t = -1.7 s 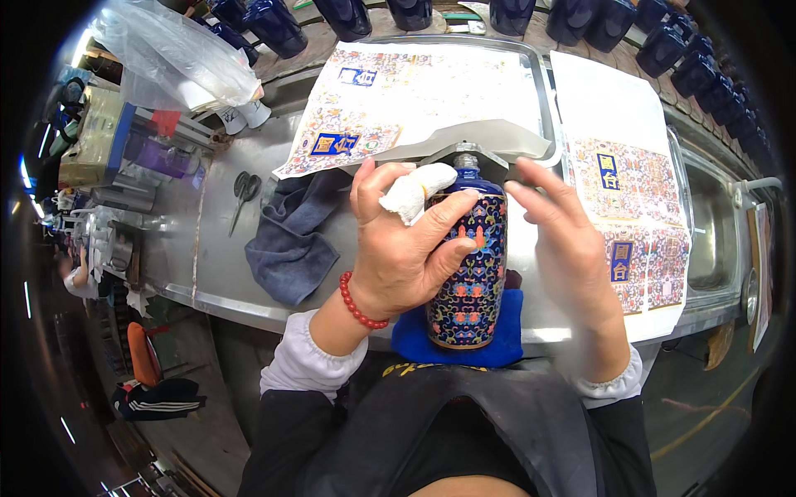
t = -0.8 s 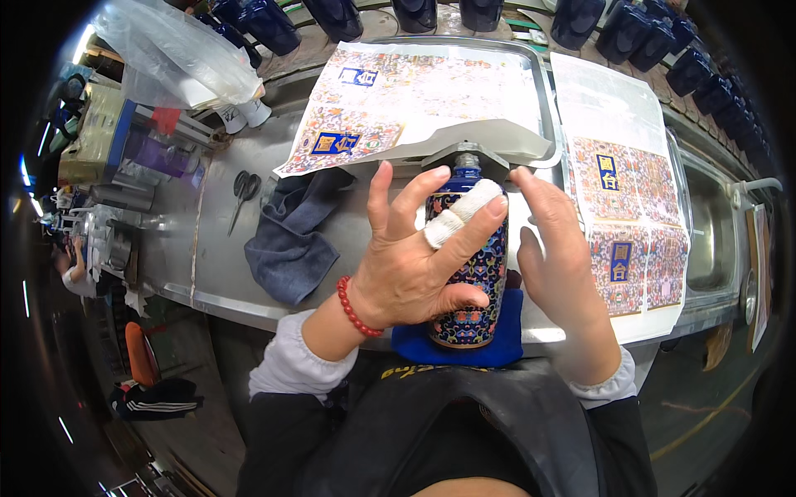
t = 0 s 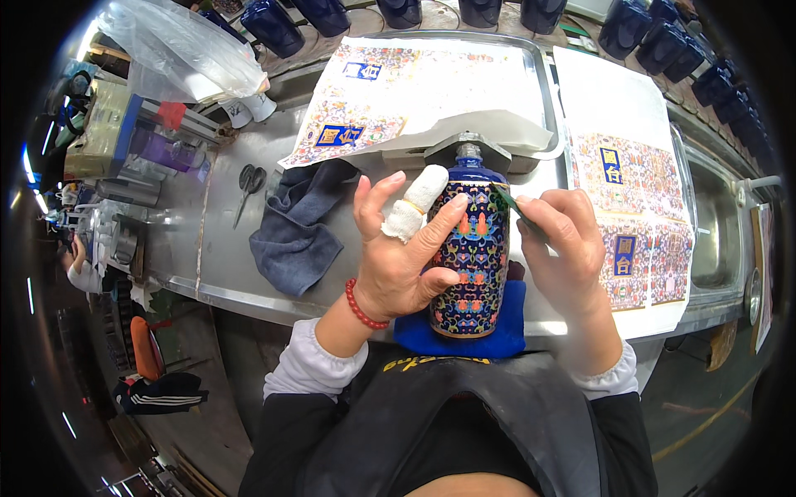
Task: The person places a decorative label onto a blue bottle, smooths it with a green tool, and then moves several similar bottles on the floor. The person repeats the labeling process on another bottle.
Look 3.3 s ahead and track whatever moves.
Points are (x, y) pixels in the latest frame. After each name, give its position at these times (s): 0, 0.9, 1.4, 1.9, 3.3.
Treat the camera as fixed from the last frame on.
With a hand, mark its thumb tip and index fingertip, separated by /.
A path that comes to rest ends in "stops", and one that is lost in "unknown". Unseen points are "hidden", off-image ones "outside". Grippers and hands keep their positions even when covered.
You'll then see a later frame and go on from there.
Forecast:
green plastic scraper: (515, 207) (494, 265) (509, 251) (523, 238) (522, 223)
left hand: (468, 281)/(458, 199) (469, 304)/(457, 219) (474, 301)/(460, 221) (472, 304)/(461, 223) (463, 283)/(457, 208)
right hand: (529, 222)/(524, 200) (514, 282)/(502, 266) (519, 254)/(487, 219) (507, 260)/(481, 219) (516, 250)/(485, 208)

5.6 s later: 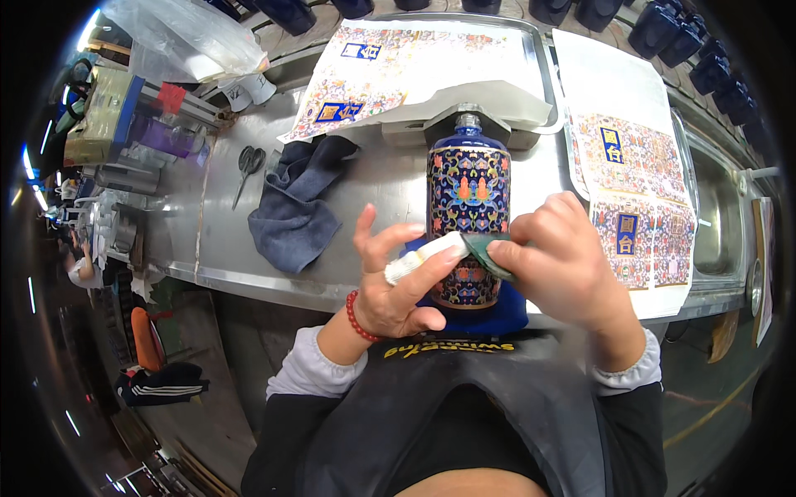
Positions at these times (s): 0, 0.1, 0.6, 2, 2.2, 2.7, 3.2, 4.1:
green plastic scraper: (488, 251) (508, 202) (538, 210) (520, 232) (521, 231) (533, 220) (462, 293) (508, 275)
left hand: (452, 325)/(460, 243) (436, 323)/(431, 242) (458, 303)/(451, 216) unknown
right hand: (511, 231)/(501, 222) (508, 204)/(497, 182) (541, 220)/(528, 185) (507, 256)/(487, 212) (512, 257)/(489, 211) (531, 233)/(532, 195) (497, 297)/(481, 281) (527, 266)/(519, 253)

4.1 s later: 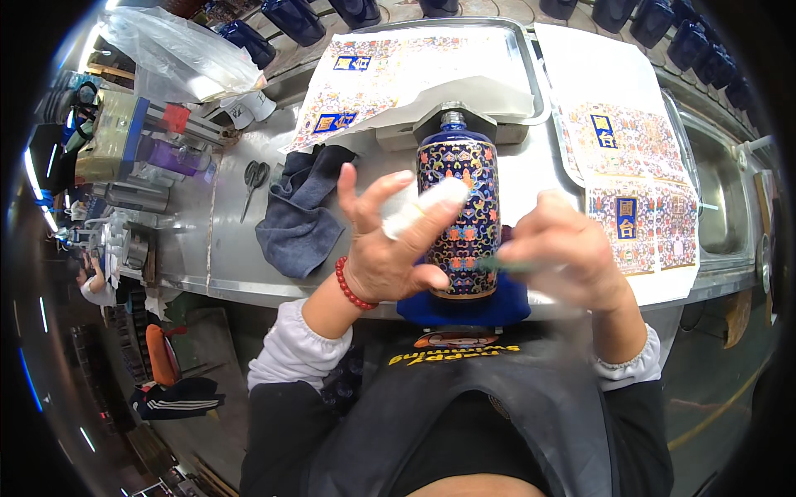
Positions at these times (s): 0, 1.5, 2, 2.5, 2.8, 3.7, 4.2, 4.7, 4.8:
green plastic scraper: (504, 263) (485, 342) (536, 270) (528, 275) (530, 274) (528, 274) (485, 308) (524, 283) (519, 283)
left hand: (456, 290)/(459, 203) (467, 299)/(418, 218) (461, 304)/(467, 279) (459, 302)/(474, 292) (463, 307)/(479, 299) (474, 316)/(491, 305) (459, 301)/(424, 244) (462, 286)/(417, 222) (455, 289)/(412, 223)
right hand: (522, 254)/(512, 240) (505, 317)/(492, 313) (531, 275)/(534, 263) (523, 282)/(526, 268) (525, 280)/(529, 266) (524, 279)/(530, 264) (500, 316)/(493, 307) (517, 290)/(524, 273) (511, 296)/(513, 280)

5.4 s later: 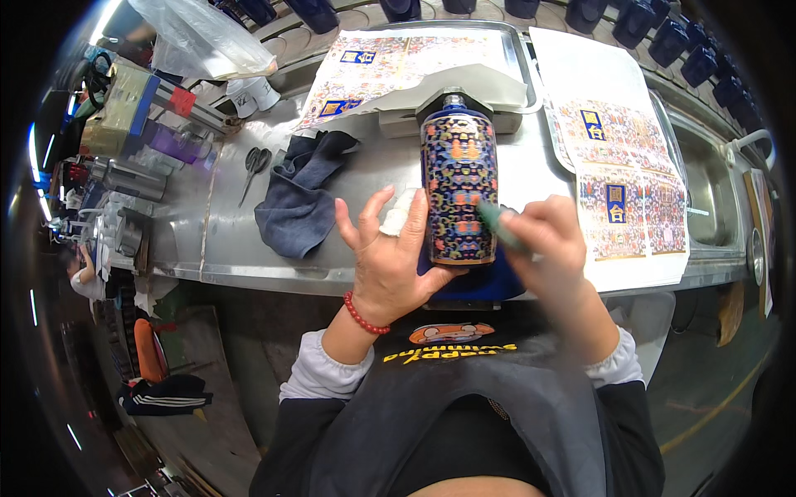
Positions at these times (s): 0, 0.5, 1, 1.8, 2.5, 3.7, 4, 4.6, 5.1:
blue bottle with ornate floral label: (459, 184) (458, 185) (458, 184) (459, 183) (461, 183) (468, 189) (459, 203) (415, 200) (411, 191)
green plastic scraper: (500, 225) (533, 244) (515, 268) (509, 121) (570, 202) (523, 246) (515, 252) stops
left hand: (459, 268)/(421, 194) (465, 259)/(429, 181) (467, 267)/(424, 180) (452, 288)/(462, 218) (480, 226)/(499, 182) (426, 94)/(441, 102) (435, 103)/(449, 113) (313, 147)/(342, 138) (316, 136)/(343, 132)
right hand: (502, 258)/(495, 238) (514, 271)/(508, 249) (512, 273)/(507, 254) (498, 133)/(501, 119) (564, 195)/(568, 190) (494, 259)/(518, 201) (487, 272)/(509, 213) (509, 268)/(502, 238) (502, 266)/(485, 240)

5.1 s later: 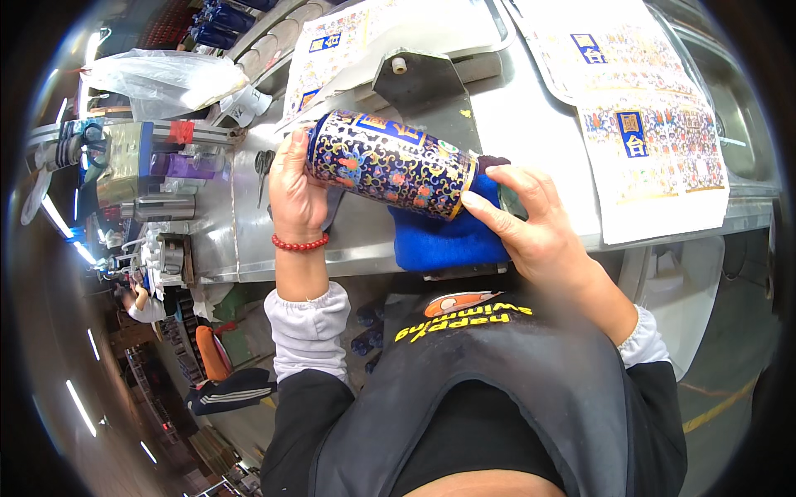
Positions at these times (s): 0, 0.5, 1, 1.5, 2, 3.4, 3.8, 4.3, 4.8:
blue bottle with ornate floral label: (388, 163) (390, 160) (392, 158) (389, 163) (375, 183) (333, 369) (333, 383) (341, 419) (367, 463)
left hand: (291, 133)/(318, 121) (296, 128)/(323, 113) (300, 127)/(326, 113) (297, 139)/(318, 128) (302, 180)/(299, 167) (332, 370)/(331, 374) (330, 390)/(331, 394) (334, 430)/(335, 436) (355, 482)/(361, 487)
right hand: (504, 224)/(471, 199) (501, 225)/(468, 203) (505, 222)/(471, 200) (510, 211)/(478, 182) (526, 197)/(497, 166) (313, 236)/(277, 241) (298, 231)/(261, 230) (296, 230)/(258, 237) (292, 233)/(266, 249)

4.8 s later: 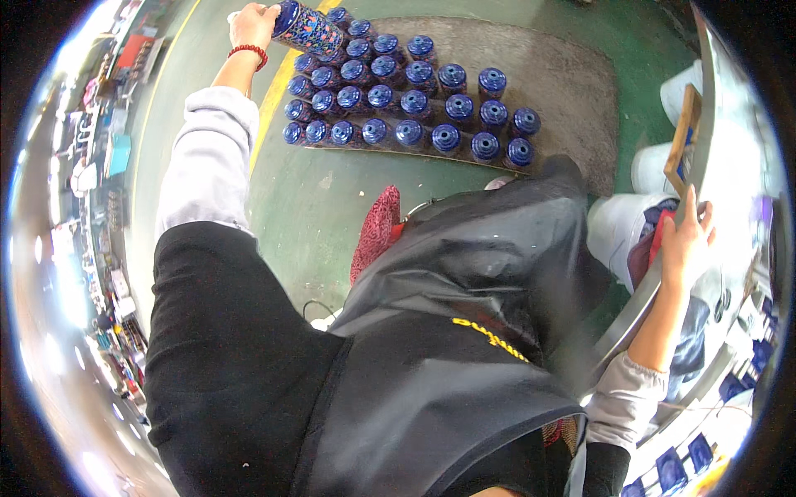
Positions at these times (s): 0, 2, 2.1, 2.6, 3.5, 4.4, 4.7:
blue bottle with ornate floral label: (307, 30) (424, 53) stops
blue bottle with ornate floral label: (491, 83) (491, 83) (491, 83) (495, 83) (411, 8) (402, 21) (402, 22)
blue bottle with ornate floral label: (524, 123) (524, 123) (524, 123) (526, 130) (534, 90) (435, 15) (435, 16)
left hand: (276, 9)/(265, 13) (423, 45)/(422, 38) (424, 45)/(424, 37) (498, 94)/(496, 86) outside (389, 3)/(379, 4) (389, 2)/(379, 3)
right hand: (676, 221)/(694, 185) (614, 142)/(603, 127) (594, 131)/(587, 116) (533, 144)/(539, 128) (545, 93)/(545, 81) (432, 2)/outside outside

